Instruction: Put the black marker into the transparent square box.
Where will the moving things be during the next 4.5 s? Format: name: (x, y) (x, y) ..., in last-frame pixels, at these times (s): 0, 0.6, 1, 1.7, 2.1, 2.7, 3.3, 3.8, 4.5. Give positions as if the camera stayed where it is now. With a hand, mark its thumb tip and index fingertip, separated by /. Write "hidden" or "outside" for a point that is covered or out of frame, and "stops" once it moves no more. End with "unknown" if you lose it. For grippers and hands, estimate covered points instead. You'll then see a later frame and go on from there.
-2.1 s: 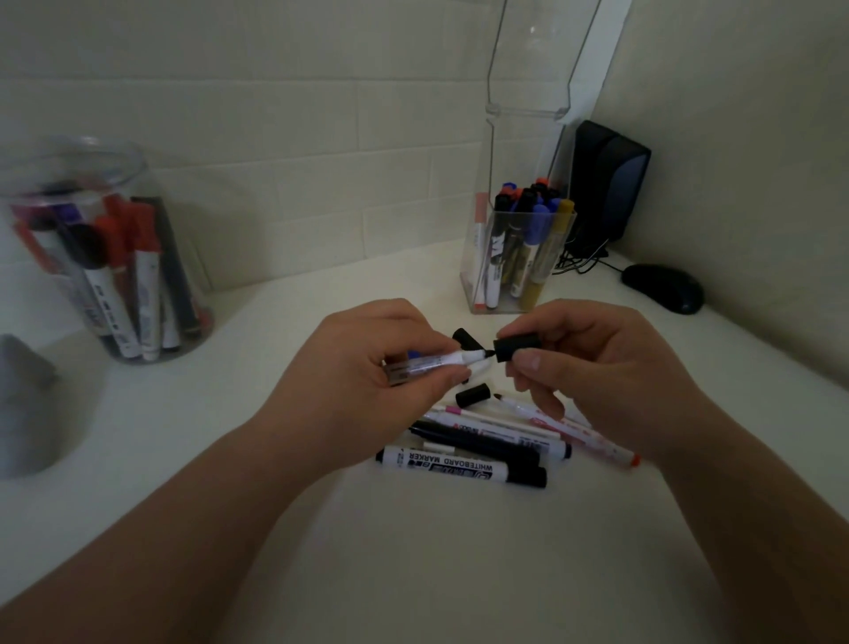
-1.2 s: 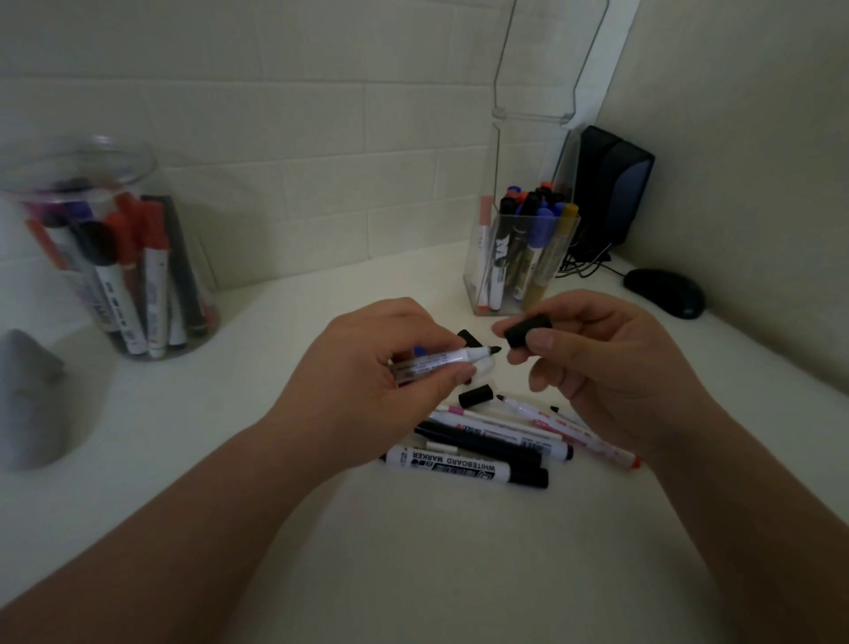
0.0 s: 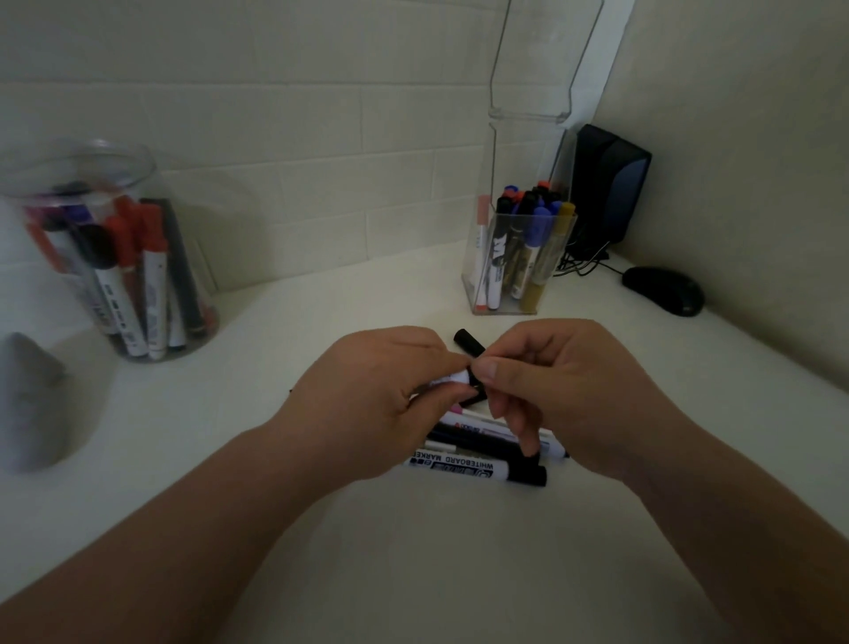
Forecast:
white marker with barcode and black tip: (431, 384) (356, 361) (374, 390) hidden hidden hidden (355, 411) stops
black marker cap: (476, 376) (381, 350) (397, 384) hidden hidden hidden (398, 390) stops
whiteboard marker with black label: (458, 466) (438, 460) (450, 462) (536, 344) (499, 336) (466, 385) (528, 411) (497, 491) (540, 483)
wide black marker cap: (527, 474) hidden hidden (454, 391) (413, 343) (412, 352) (365, 313) (394, 432) (402, 476)
left hand: (463, 373)/(468, 374) (373, 356)/(360, 361) (389, 385)/(380, 374) (500, 406)/(488, 399) (453, 346)/(459, 339) (445, 336)/(428, 380) (350, 251)/(344, 336) (404, 444)/(399, 429) (409, 443)/(384, 414)
right hand: (478, 365)/(479, 381) (455, 454)/(472, 440) (470, 475)/(485, 464) (506, 357)/(492, 359) (538, 334)/(526, 324) (480, 390)/(475, 399) (477, 366)/(470, 426) (483, 504)/(527, 494) (594, 379)/(608, 383)

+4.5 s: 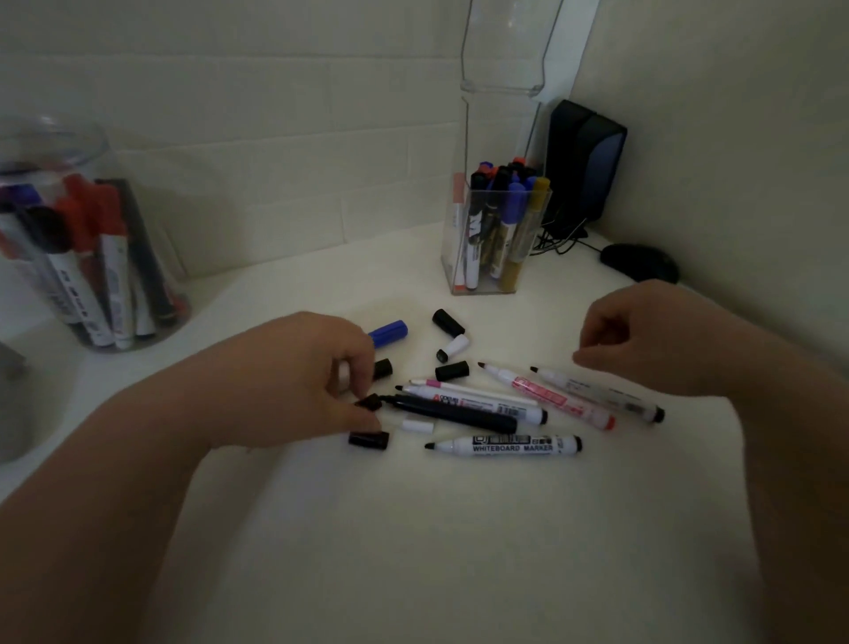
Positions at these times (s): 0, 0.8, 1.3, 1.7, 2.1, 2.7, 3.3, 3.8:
black-tipped whiteboard marker with red logo: (475, 404) (482, 393) (508, 317) (452, 447) (402, 484) (542, 286) (483, 325) (482, 330)
black marker cap: (370, 402) (376, 364) (382, 301) (316, 272) (294, 274) (368, 283) (397, 304) (394, 315)
all-black marker: (454, 413) (459, 392) (451, 395) stops
left hand: (384, 422)/(358, 394) (380, 366)/(364, 360) (369, 305)/(377, 307) (314, 271)/(310, 276) (293, 274)/(287, 283) (360, 289)/(366, 287) (393, 304)/(420, 300) (419, 324)/(428, 314)
right hand: (568, 352)/(581, 356) (510, 402)/(511, 389) (550, 370)/(550, 366) (460, 534)/(448, 524) (385, 549)/(378, 542) (549, 358)/(523, 344) (509, 329)/(493, 333) (474, 341)/(462, 311)

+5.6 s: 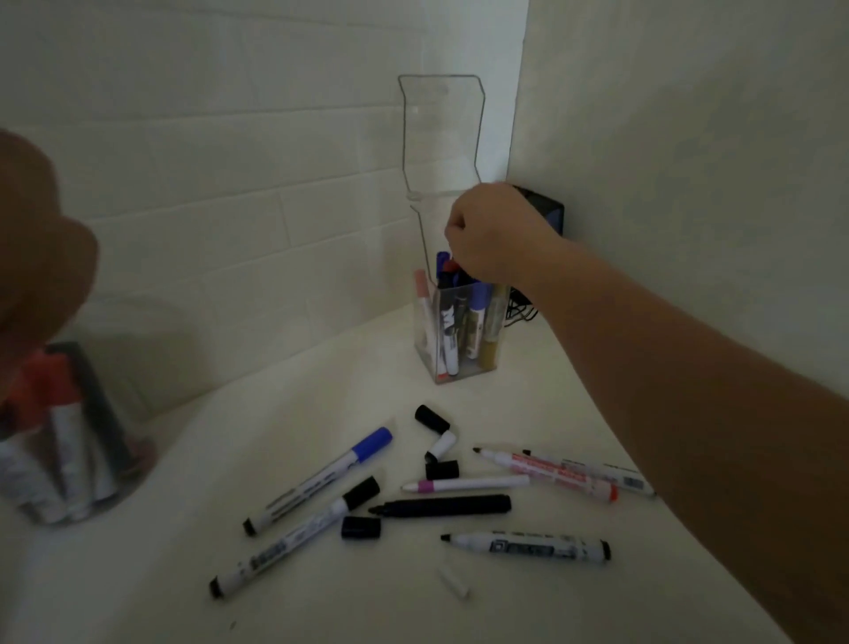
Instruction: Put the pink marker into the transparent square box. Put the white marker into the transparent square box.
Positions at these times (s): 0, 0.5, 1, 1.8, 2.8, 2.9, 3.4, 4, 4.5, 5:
thin white marker with pink band: (467, 483) (467, 483) (480, 458) (473, 468) (454, 478) (502, 522) (500, 194) (439, 265) hidden hidden
small white cap: (454, 582) (454, 582) (470, 586) (380, 435) (388, 445) (418, 461) (464, 251) hidden hidden hidden
white whiteboard marker: (594, 470) (594, 470) (594, 470) (594, 470) (594, 470) (594, 470) (594, 470) (594, 470) (594, 470) (564, 417)

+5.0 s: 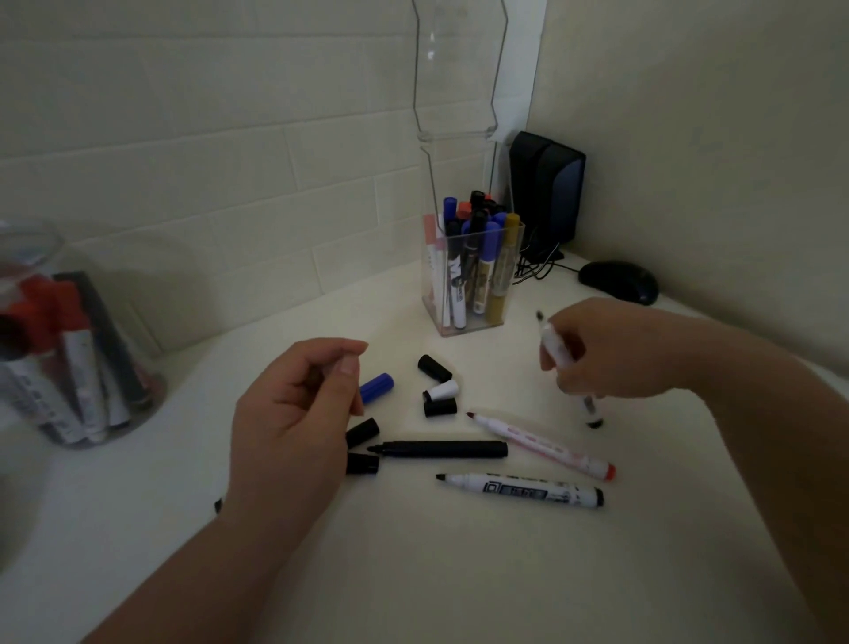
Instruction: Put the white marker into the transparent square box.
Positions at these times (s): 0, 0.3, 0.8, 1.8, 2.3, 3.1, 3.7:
white whiteboard marker: (568, 368) (513, 377) (466, 386) (530, 316) (501, 331) (516, 373) (515, 359)
white cap with black end: (442, 390) (442, 390) (445, 381) (452, 361) (425, 299) (453, 354) (449, 314)
left hand: (341, 358)/(366, 352) (307, 343)/(328, 334) (361, 373)/(377, 366) (456, 357)/(451, 366) (434, 304)/(442, 301) (469, 361)/(475, 362) (467, 318)/(479, 335)
right hand: (555, 381)/(552, 373) (505, 382)/(522, 398) (440, 393)/(456, 402) (521, 305)/(494, 295) (499, 327)/(477, 323) (480, 369)/(464, 340) (520, 350)/(491, 358)

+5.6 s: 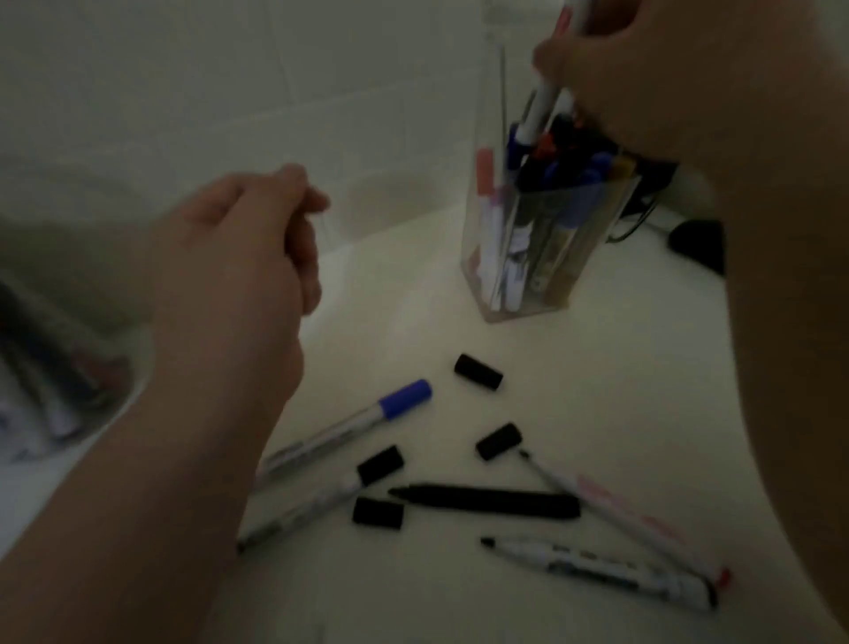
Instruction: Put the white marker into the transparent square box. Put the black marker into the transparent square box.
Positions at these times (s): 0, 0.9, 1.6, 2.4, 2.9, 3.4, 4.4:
whiteboard marker with black label: (604, 571) (604, 571) (560, 573) (558, 476) (563, 541) (620, 550) (223, 471)
wide black marker cap: (378, 513) (378, 513) (378, 513) (437, 474) (457, 496) (489, 475) (176, 337)

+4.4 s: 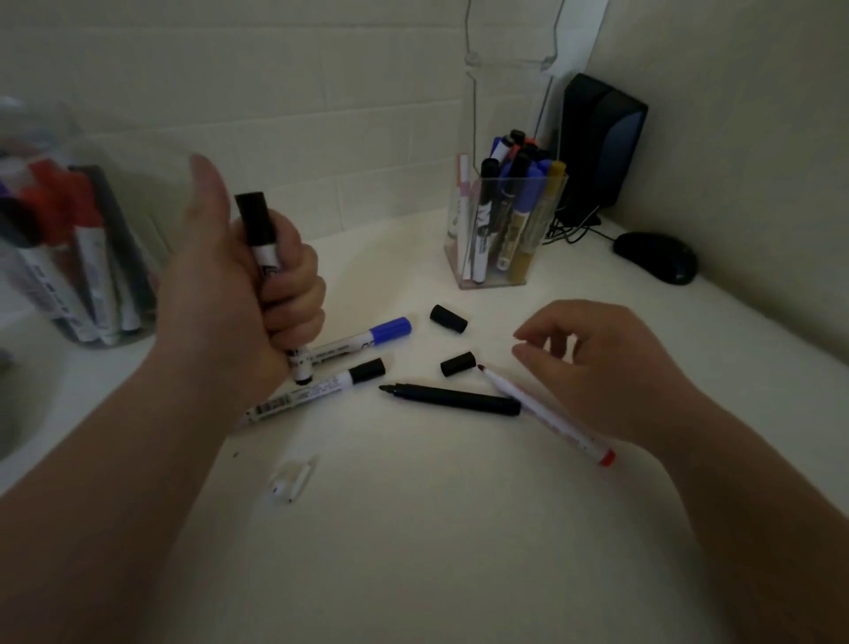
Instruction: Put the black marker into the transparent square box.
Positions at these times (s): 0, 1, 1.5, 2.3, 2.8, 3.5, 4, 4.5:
whiteboard marker with black label: (276, 289) (376, 373) (376, 378) (374, 387) stops
wide black marker cap: (255, 218) (404, 365) (412, 381) stops
all-black marker: (452, 398) (492, 338) (570, 265) (485, 350) (500, 321) (518, 361) (519, 367) (501, 362)
short black marker cap: (458, 364) (455, 364) (502, 286) (395, 279) (410, 284) (437, 338) (426, 345) (312, 244)
left hand: (220, 164)/(275, 260) (404, 372)/(393, 359) (443, 349)/(433, 320) (381, 274)/(394, 258) (416, 301)/(416, 262) (457, 343)/(462, 344) (461, 355)/(469, 352) (353, 230)/(366, 256)
right hand: (516, 347)/(513, 341) (461, 360)/(453, 337) (508, 295)/(516, 286) (494, 323)/(480, 365) (503, 320)/(496, 341) (494, 373)/(486, 355) (481, 376)/(486, 370) (483, 364)/(496, 368)

